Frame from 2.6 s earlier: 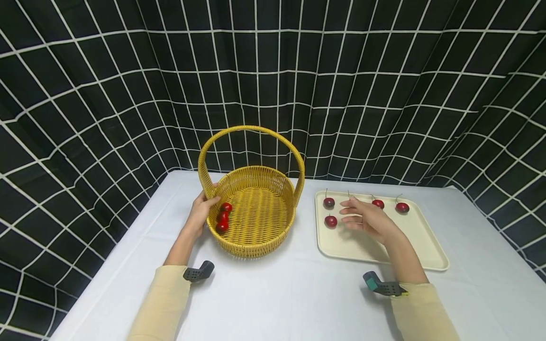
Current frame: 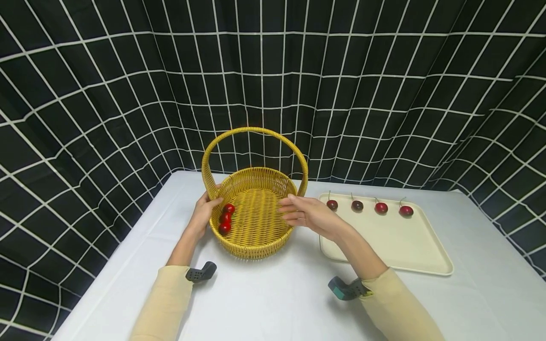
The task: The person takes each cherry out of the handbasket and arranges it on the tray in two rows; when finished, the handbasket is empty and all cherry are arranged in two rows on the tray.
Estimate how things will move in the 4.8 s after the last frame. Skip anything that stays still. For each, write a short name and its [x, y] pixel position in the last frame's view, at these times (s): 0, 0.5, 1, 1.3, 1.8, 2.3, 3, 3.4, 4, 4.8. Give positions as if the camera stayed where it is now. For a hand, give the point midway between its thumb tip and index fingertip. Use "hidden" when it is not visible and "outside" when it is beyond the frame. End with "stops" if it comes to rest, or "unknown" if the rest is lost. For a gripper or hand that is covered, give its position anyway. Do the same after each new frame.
right hand: [289, 201] [278, 200] [266, 202] [259, 204] [249, 210] [240, 215] [233, 219] [231, 221] [231, 225] [230, 226]

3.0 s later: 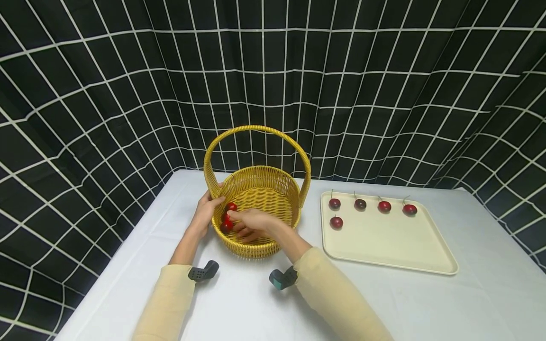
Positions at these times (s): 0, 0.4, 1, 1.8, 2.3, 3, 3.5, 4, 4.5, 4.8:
red cherry with stem: [227, 226] [228, 230] [229, 231] [228, 231] [228, 231] [230, 229] [236, 220] [244, 217] [257, 215] [266, 217]
right hand: [235, 218] [233, 220] [234, 224] [232, 225] [231, 231] [234, 230] [239, 222] [247, 218] [261, 216] [270, 216]

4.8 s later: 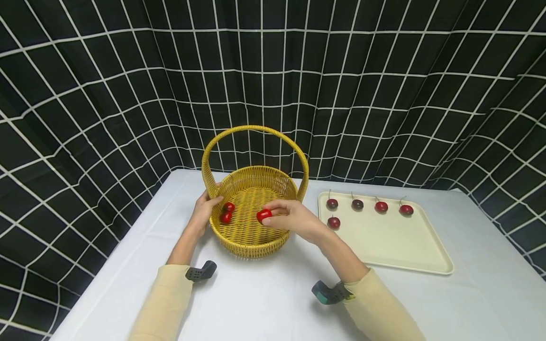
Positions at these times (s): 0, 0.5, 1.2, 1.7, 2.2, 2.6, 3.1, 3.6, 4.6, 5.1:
red cherry with stem: [264, 217] [286, 215] [329, 212] [351, 211] [355, 218] [357, 224] stops
right hand: [268, 216] [289, 215] [334, 212] [356, 210] [363, 217] [362, 223] [362, 226] stops

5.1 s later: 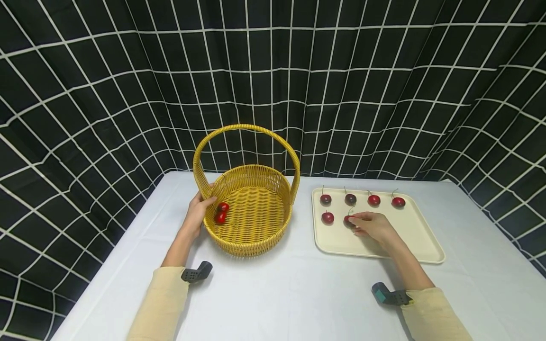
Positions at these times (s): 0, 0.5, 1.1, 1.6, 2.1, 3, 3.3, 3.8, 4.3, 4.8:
right hand: [358, 221] [358, 220] [360, 219] [364, 215] [365, 209] [349, 206] [342, 207] [329, 205] [313, 202] [299, 199]

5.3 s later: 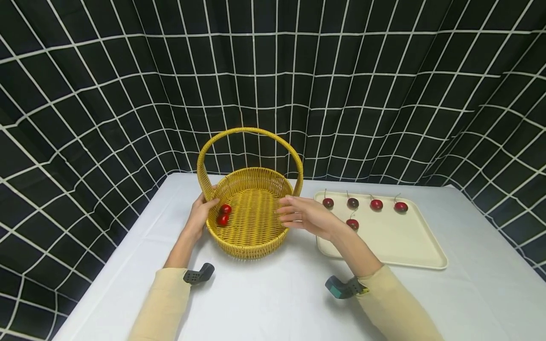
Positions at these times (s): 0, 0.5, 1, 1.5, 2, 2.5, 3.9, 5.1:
right hand: [287, 201] [271, 200] [261, 201] [254, 203] [248, 209] [240, 206] [224, 219] [225, 220]

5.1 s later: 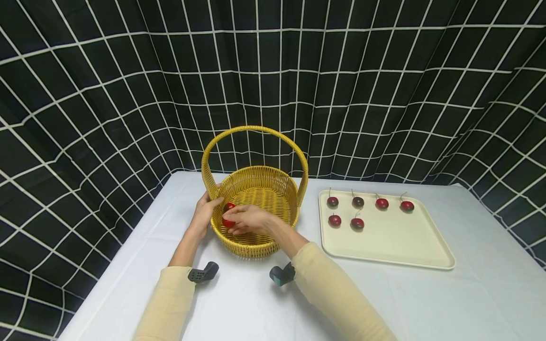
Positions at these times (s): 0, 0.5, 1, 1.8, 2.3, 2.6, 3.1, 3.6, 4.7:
red cherry with stem: [229, 221] [238, 215] [242, 214] [251, 210] [258, 209] [265, 210] [282, 220] [318, 215] [367, 210]
right hand: [229, 219] [240, 210] [245, 210] [255, 207] [262, 207] [270, 209] [287, 217] [323, 214] [373, 209]

